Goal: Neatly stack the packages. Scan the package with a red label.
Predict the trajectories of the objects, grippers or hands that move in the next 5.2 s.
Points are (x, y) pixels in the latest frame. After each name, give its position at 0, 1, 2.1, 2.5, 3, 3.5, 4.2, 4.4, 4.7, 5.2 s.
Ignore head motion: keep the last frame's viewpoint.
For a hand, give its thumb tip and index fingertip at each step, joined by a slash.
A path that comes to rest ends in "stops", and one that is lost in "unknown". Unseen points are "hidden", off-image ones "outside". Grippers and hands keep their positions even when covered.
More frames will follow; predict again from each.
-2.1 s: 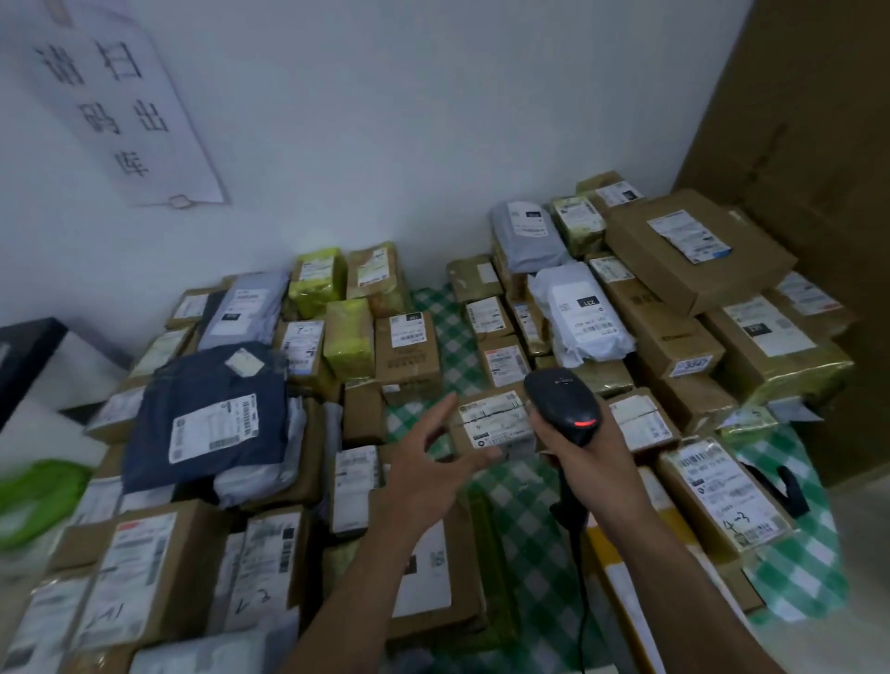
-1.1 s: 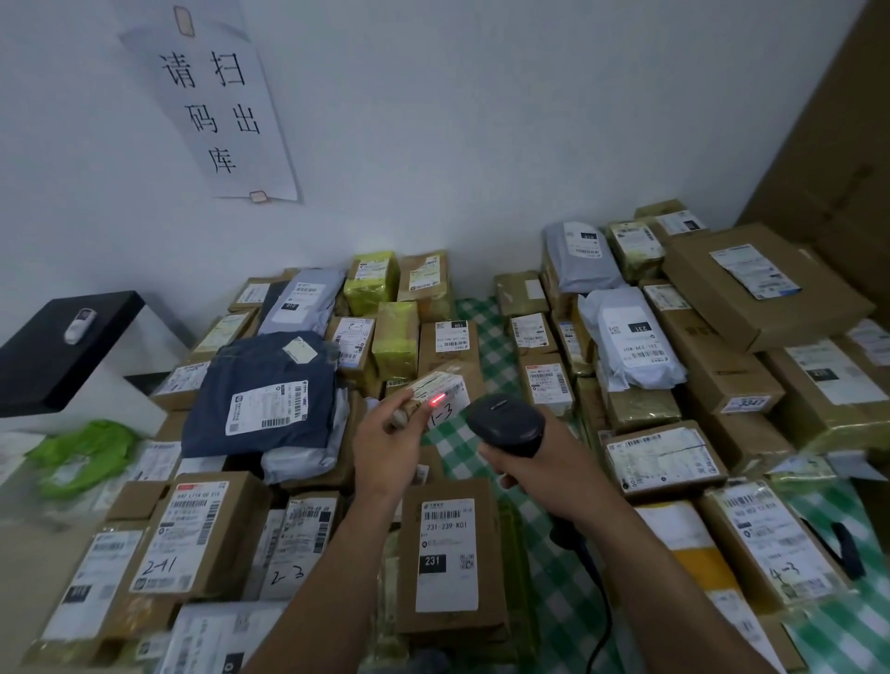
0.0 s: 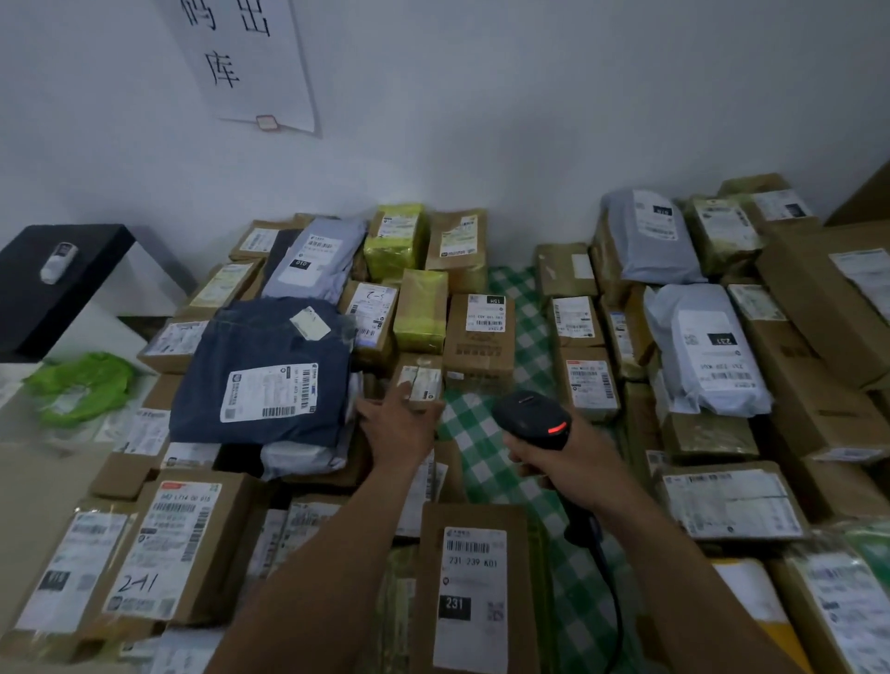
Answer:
black barcode scanner: (533, 420) (655, 534) (815, 645) (791, 654) (789, 661) outside outside outside outside (784, 623)
white parcel with yellow tape marked 1-9: (751, 618) (751, 618) outside outside outside (658, 637) (665, 640) (663, 642) (673, 673) (669, 622)
left hand: (441, 406)/(409, 388) (555, 515)/(545, 483) (671, 599)/(616, 565) outside/(655, 642) outside/(604, 627) (633, 650)/(589, 610) (642, 655)/(598, 612) (640, 660)/(597, 616) (621, 653)/(589, 609) (665, 632)/(633, 598)
right hand: (504, 439)/(517, 412) (616, 543)/(634, 513) outside/(787, 625) outside/(755, 615) outside/(759, 627) outside outside outside outside/(777, 666) (758, 654)/(755, 590)

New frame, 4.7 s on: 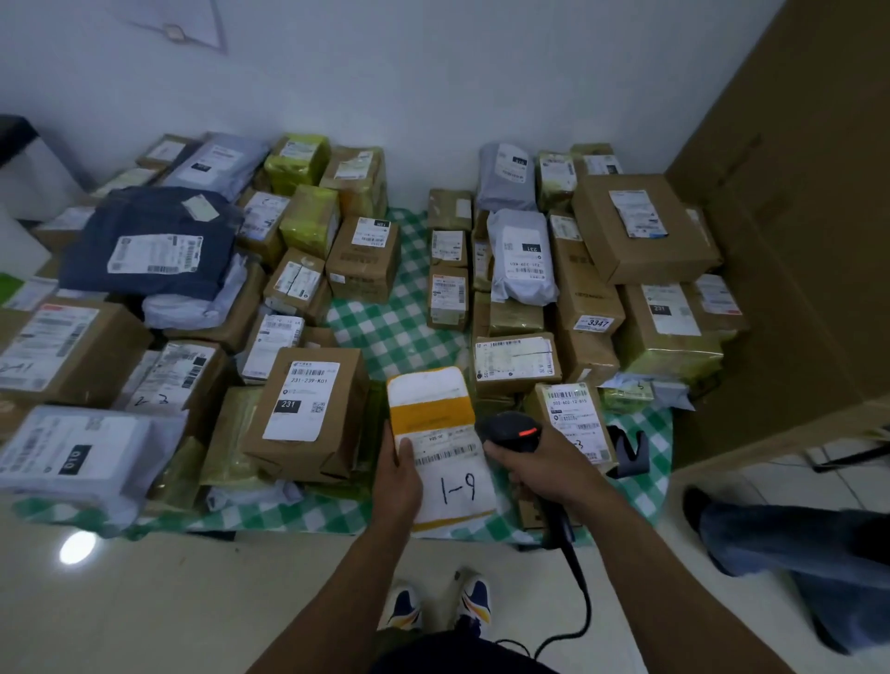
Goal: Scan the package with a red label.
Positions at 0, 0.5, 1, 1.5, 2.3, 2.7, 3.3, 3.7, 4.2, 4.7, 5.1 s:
black barcode scanner: (510, 434) (493, 386) (451, 257) (390, 256) (365, 274) (376, 285) (447, 276) (483, 261) (500, 252) stops
white parcel with yellow tape marked 1-9: (441, 449) (436, 403) (403, 250) (362, 278) (346, 291) (357, 300) (357, 308) stops
brown box with red-marked label: (448, 296) (448, 296) (448, 296) (448, 296) (448, 296) (448, 296) (448, 296) (448, 296) (449, 293) (451, 295) (446, 268)
left hand: (405, 433)/(396, 418) (424, 401)/(407, 383) (396, 268)/(377, 232) (365, 266)/(357, 261) (339, 289)/(323, 276) (359, 302)/(333, 275) (401, 316)/(356, 267) (437, 288)/(426, 256) (452, 299)/(430, 285) (456, 301)/(435, 286) (440, 273)/(419, 258)
right hand: (483, 443)/(497, 427) (469, 399)/(485, 373) (427, 267)/(445, 243) (361, 260)/(380, 256) (346, 287)/(364, 268) (351, 292)/(363, 283) (425, 281)/(436, 276) (458, 261)/(470, 257) (481, 254)/(489, 247) (478, 268)/(487, 257) (477, 262)/(492, 253)

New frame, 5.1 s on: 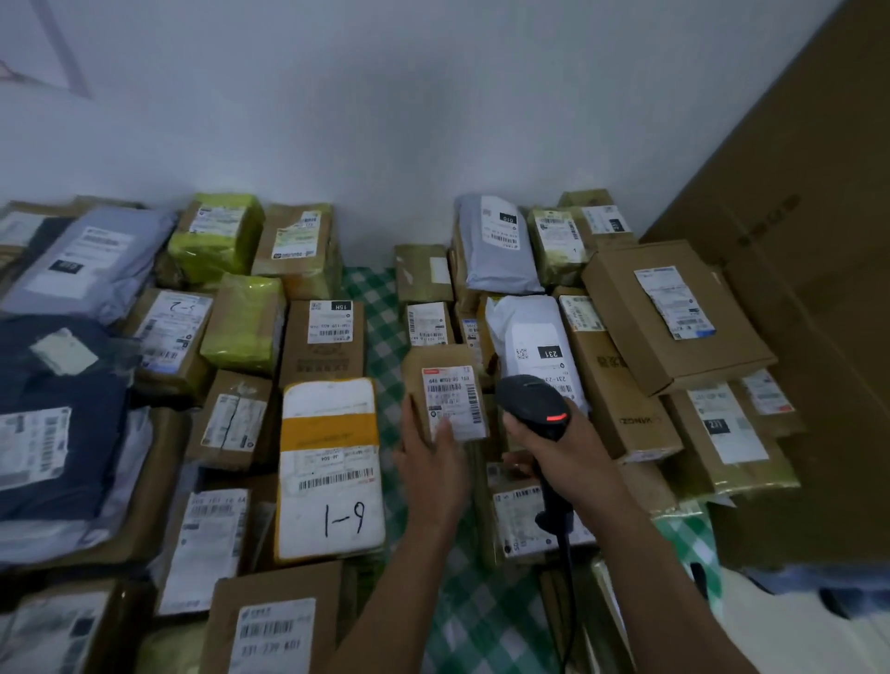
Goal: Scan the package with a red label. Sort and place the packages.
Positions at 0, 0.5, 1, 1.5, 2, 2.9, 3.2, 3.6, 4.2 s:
black barcode scanner: (534, 407) (498, 424) (431, 397) (397, 397) (384, 390) (318, 437) (418, 385) (514, 339) (514, 331)
brown box with red-marked label: (446, 396) (409, 402) (345, 332) (317, 347) (314, 350) (211, 511) (214, 519) stops
left hand: (444, 416)/(410, 389) (439, 461)/(344, 395) (371, 384)/(278, 328) (344, 388)/(239, 333) (338, 393)/(245, 332) (207, 505)/(165, 470) (357, 419)/(348, 393) (440, 344)/(435, 338) (441, 341)/(420, 332)
right hand: (504, 418)/(517, 392) (464, 446)/(488, 393) (397, 421)/(397, 382) (358, 425)/(374, 383) (348, 418)/(353, 374) (283, 466)/(291, 430) (389, 403)/(393, 379) (485, 345)/(494, 329) (491, 336)/(503, 327)

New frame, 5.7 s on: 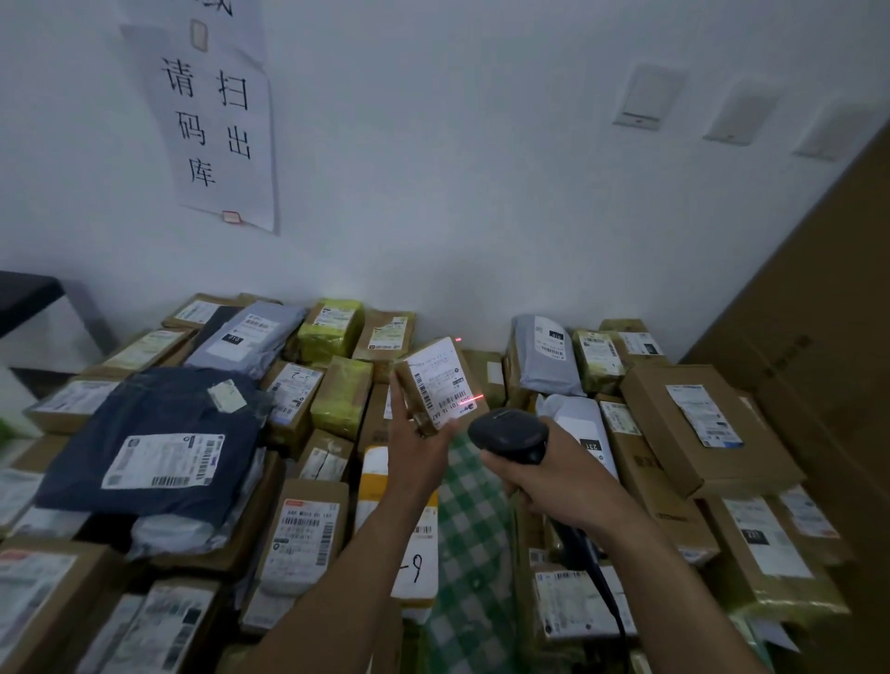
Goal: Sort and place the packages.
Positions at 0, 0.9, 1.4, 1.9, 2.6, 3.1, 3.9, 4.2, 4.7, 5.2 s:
black barcode scanner: (510, 436) (463, 435) (444, 428) (451, 431) (499, 432) (517, 427) (542, 394) (542, 393) (544, 389) (559, 406)
small brown box with white label: (439, 385) (347, 408) (344, 430) (332, 446) (323, 457) stops
tape-wrapped olive brown box: (485, 375) (485, 375) (485, 375) (485, 375) (485, 375) (485, 375) (484, 371) (484, 374) (465, 351) (483, 393)
left hand: (457, 425)/(390, 373) (344, 439)/(308, 378) (375, 437)/(314, 392) (362, 460)/(313, 418) (447, 508)/(409, 445) (443, 512)/(413, 449) (501, 388)/(486, 379) (485, 381)/(465, 371) (460, 364)/(442, 351) (450, 430)/(445, 406)
right hand: (481, 448)/(494, 424) (433, 446)/(440, 430) (418, 442)/(427, 419) (428, 444)/(436, 428) (477, 439)/(486, 423) (496, 431)/(502, 420) (524, 394)/(528, 390) (525, 393)/(530, 393) (525, 390)/(530, 389) (521, 410)/(529, 402)

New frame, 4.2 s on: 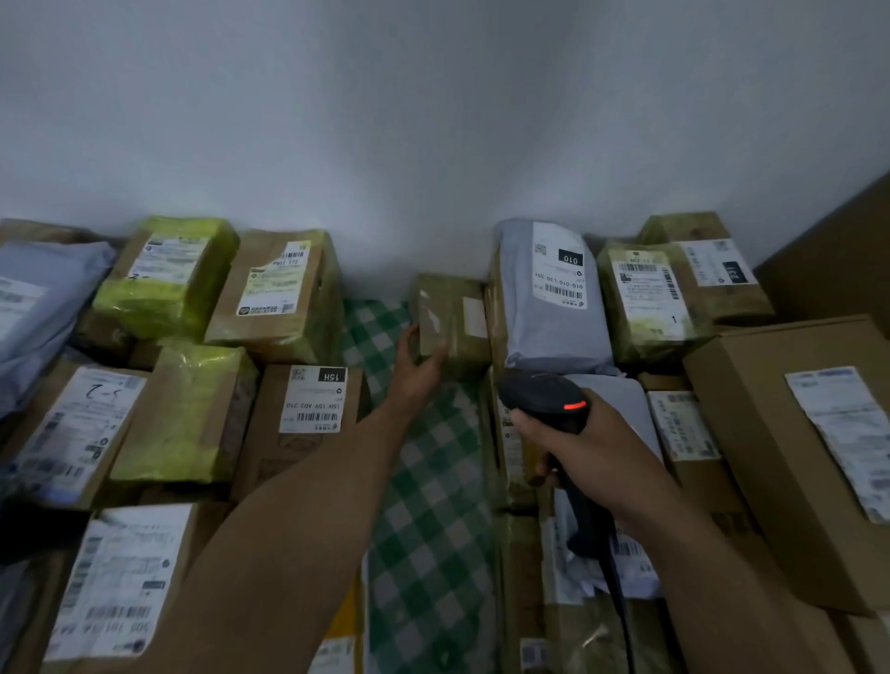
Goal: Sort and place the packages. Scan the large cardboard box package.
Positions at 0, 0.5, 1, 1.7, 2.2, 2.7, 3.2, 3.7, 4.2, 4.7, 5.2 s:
black barcode scanner: (545, 403) (551, 420) (610, 668) outside outside outside outside outside (498, 585) outside outside
tape-wrapped olive brown box: (451, 324) (389, 337) outside hidden outside outside outside (197, 513) (238, 459) (239, 502) (239, 502)
light grey plastic mailer labelled 231: (619, 424) (619, 424) (619, 424) (619, 424) (619, 424) (619, 424) (619, 424) (619, 424) (619, 424) (619, 424) (592, 460)
left hand: (451, 342)/(420, 322) (379, 368)/(347, 336) outside/(281, 613) outside outside/(150, 504) (227, 608)/(180, 464) (237, 592)/(196, 463) (307, 495)/(263, 428) (345, 469)/(298, 413) (566, 580)/(545, 522) (600, 539)/(573, 540)
right hand: (513, 410)/(523, 395) (512, 429)/(521, 410) outside/(516, 586) outside outside outside outside outside (431, 619)/(452, 577) outside outside/(726, 671)

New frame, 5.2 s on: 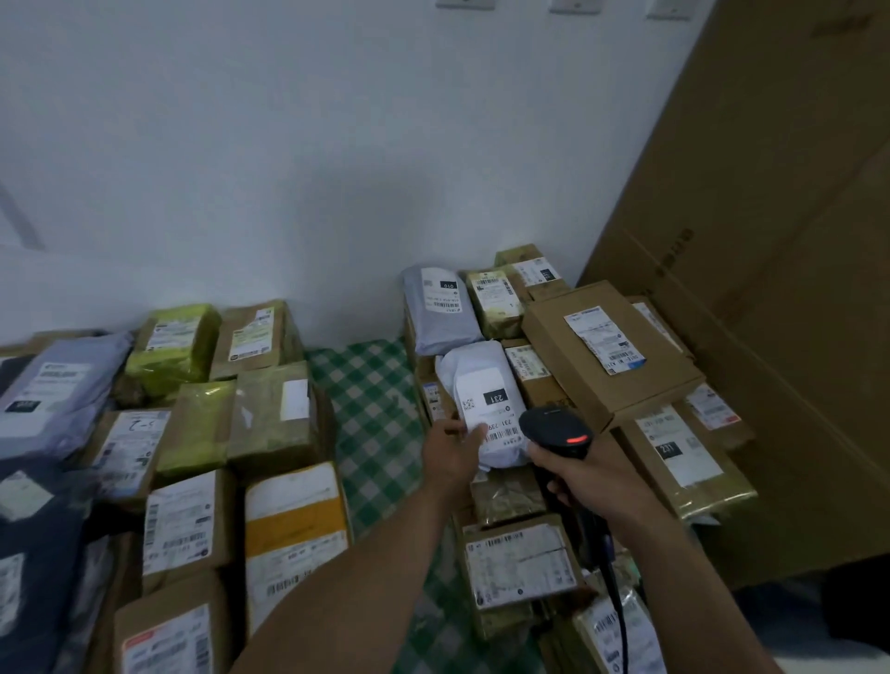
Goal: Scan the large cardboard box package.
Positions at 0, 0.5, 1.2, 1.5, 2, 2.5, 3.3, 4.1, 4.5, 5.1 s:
black barcode scanner: (556, 434) (499, 420) (382, 400) (380, 404) (280, 457) (292, 468) (413, 632) outside outside (662, 629)
light grey plastic mailer labelled 231: (485, 403) (410, 413) (269, 406) (244, 409) (142, 405) (188, 401) (261, 537) outside outside outside
taped cardboard box marked 4-3: (619, 632) (619, 632) (619, 632) (619, 632) (619, 632) (619, 632) (619, 632) (619, 632) (619, 632) (587, 649)
left hand: (484, 430)/(471, 438) (412, 435)/(406, 441) (273, 421)/(232, 392) (244, 424)/(182, 394) (146, 427)/(78, 407) (199, 418)/(133, 386) (259, 565)/(191, 530) outside outside outside/(590, 653)
right hand: (527, 444)/(531, 446) (466, 431)/(475, 417) (348, 426)/(361, 406) (340, 427)/(358, 407) (254, 494)/(259, 475) (267, 509)/(275, 473) outside/(383, 650) outside outside (642, 671)/(642, 635)

